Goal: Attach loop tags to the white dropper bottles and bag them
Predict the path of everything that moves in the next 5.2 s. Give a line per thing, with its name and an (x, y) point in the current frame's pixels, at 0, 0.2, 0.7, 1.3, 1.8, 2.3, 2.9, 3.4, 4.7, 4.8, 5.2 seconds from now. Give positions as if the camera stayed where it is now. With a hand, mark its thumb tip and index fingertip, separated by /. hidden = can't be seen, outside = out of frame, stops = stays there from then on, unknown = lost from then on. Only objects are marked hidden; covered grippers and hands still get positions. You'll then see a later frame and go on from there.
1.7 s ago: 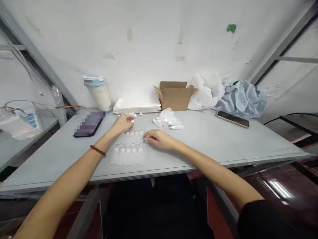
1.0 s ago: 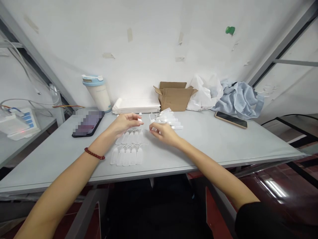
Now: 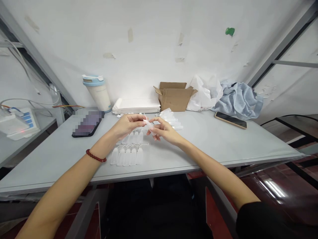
small white bottle cap: (146, 122) (146, 122) (148, 123) (148, 126) (149, 126) (150, 125) (151, 127) (151, 127) (151, 127) (151, 127) (152, 125)
left hand: (149, 123)/(148, 121) (148, 123)/(148, 121) (150, 125)/(150, 122) (151, 130)/(151, 125) (152, 130)/(153, 127) (153, 127)/(150, 130) (152, 126)/(148, 134) (153, 130)/(150, 135) (152, 128)/(145, 137) (152, 129)/(143, 137) (150, 128)/(149, 129)
right hand: (150, 128)/(150, 123) (151, 126)/(149, 125) (153, 124)/(157, 123) (152, 125)/(157, 124) (154, 125)/(157, 125) (151, 125)/(154, 126) (152, 126)/(156, 123) (154, 122)/(158, 124) (153, 123)/(154, 127) (153, 124)/(158, 128) (155, 120)/(158, 125)

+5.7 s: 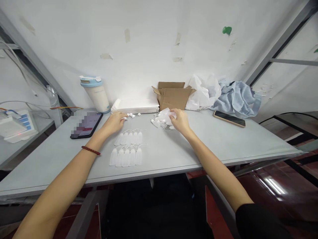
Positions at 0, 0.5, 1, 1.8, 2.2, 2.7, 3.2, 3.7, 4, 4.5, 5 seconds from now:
translucent dropper bottle with loop: (139, 157) (139, 157) (139, 157) (150, 149) (153, 125) (152, 127) (152, 128) (152, 131) (153, 131) (154, 130) (146, 125)
small white bottle cap: hidden hidden (125, 120) (137, 122) (142, 120) (146, 124) (148, 126) (147, 127) (148, 127) (148, 126) (149, 124)
left hand: (124, 119)/(129, 119) (123, 121)/(128, 119) (124, 122)/(128, 122) (139, 122)/(136, 122) (144, 120)/(143, 119) (149, 124)/(148, 122) (149, 127)/(148, 126) (150, 128)/(150, 130) (150, 128)/(150, 128) (151, 130)/(150, 130) (150, 125)/(149, 126)
right hand: (171, 115)/(169, 112) (171, 117)/(169, 113) (146, 140)/(148, 143) (151, 156)/(153, 151) (151, 131)/(156, 130) (150, 132)/(155, 129) (150, 130)/(156, 127) (151, 126)/(157, 126) (151, 126)/(157, 126) (151, 125)/(157, 126) (151, 124)/(153, 124)

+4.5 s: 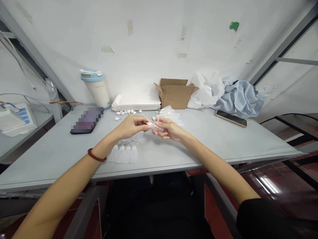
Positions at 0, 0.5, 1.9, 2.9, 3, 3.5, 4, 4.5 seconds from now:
translucent dropper bottle with loop: (157, 127) (148, 122) (146, 124) (148, 127) (148, 125) (168, 113) (168, 113) hidden
small white bottle cap: (117, 119) (117, 119) (117, 119) (117, 119) (117, 119) (117, 118) (123, 117) (137, 118)
left hand: (153, 127)/(152, 127) (153, 122)/(151, 123) (154, 123)/(148, 131) (155, 129)/(150, 130) (153, 126)/(149, 128) (118, 119)/(118, 118) (123, 121)/(124, 121) (142, 119)/(139, 120)
right hand: (153, 122)/(159, 123) (153, 121)/(155, 121) (154, 120)/(152, 122) (153, 119)/(163, 127) (154, 117)/(163, 126) (170, 109)/(170, 107) (173, 109)/(170, 107) (146, 138)/(139, 136)

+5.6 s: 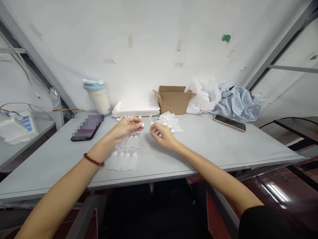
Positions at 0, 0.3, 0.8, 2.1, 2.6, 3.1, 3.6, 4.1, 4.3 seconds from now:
translucent dropper bottle with loop: (154, 130) (150, 132) (151, 132) (155, 132) (154, 133) (155, 134) (155, 135) (151, 132) (144, 132)
small white bottle cap: (142, 124) (145, 124) (146, 126) (147, 127) stops
left hand: (145, 124)/(142, 123) (147, 124)/(145, 123) (148, 127)/(146, 125) (151, 131)/(150, 132) (151, 127)/(145, 138) (152, 129)/(149, 138) (152, 132)/(147, 139) (152, 128)/(144, 136) (152, 131)/(148, 136)
right hand: (151, 132)/(151, 132) (151, 137)/(151, 135) (152, 137)/(153, 135) (153, 130)/(158, 127) (152, 130)/(158, 128) (153, 129)/(158, 128) (152, 131)/(158, 129) (150, 130)/(152, 128) (152, 126)/(156, 134)

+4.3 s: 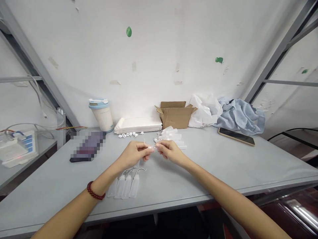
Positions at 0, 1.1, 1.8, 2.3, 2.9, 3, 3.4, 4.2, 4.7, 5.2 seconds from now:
translucent dropper bottle with loop: (147, 149) (148, 152) (149, 153) (150, 153) (150, 152) (154, 145) (173, 133) (168, 147) (169, 150) (170, 153)
left hand: (156, 150)/(151, 155) (155, 149)/(147, 159) (155, 152)/(147, 161) (155, 154)/(149, 158) (155, 151)/(148, 160) (150, 146)/(148, 150) (136, 137)/(139, 136) (140, 142)/(139, 147) (137, 143)/(136, 148) (135, 140)/(137, 138)
right hand: (155, 144)/(159, 152) (154, 145)/(159, 154) (155, 144)/(163, 153) (155, 143)/(163, 152) (154, 143)/(161, 154) (160, 138)/(167, 147) (176, 128)/(176, 127) (171, 150)/(172, 149) (171, 150)/(171, 150) (144, 165)/(138, 159)

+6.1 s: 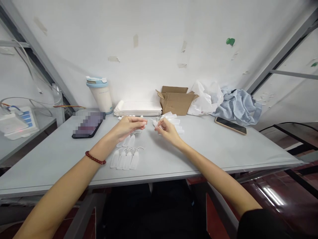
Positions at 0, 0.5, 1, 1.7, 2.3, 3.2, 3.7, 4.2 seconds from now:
translucent dropper bottle with loop: (156, 125) (154, 129) (154, 130) (155, 130) (156, 132) (154, 127) (147, 127) (147, 129)
small white bottle cap: (145, 123) (148, 124) (149, 126) (149, 126) (150, 129) (149, 126) (150, 125) (152, 127)
left hand: (148, 123)/(147, 123) (150, 124)/(149, 123) (151, 127)/(150, 127) (151, 127)/(151, 127) (154, 131)/(153, 129) (154, 127)/(150, 131) (153, 128)/(152, 130) (154, 128)/(147, 136)
right hand: (155, 127)/(159, 126) (153, 129)/(158, 129) (153, 130)/(151, 126) (155, 128)/(153, 128) (155, 127)/(156, 126) (152, 128)/(153, 125) (156, 126)/(155, 130) (156, 126)/(155, 128)

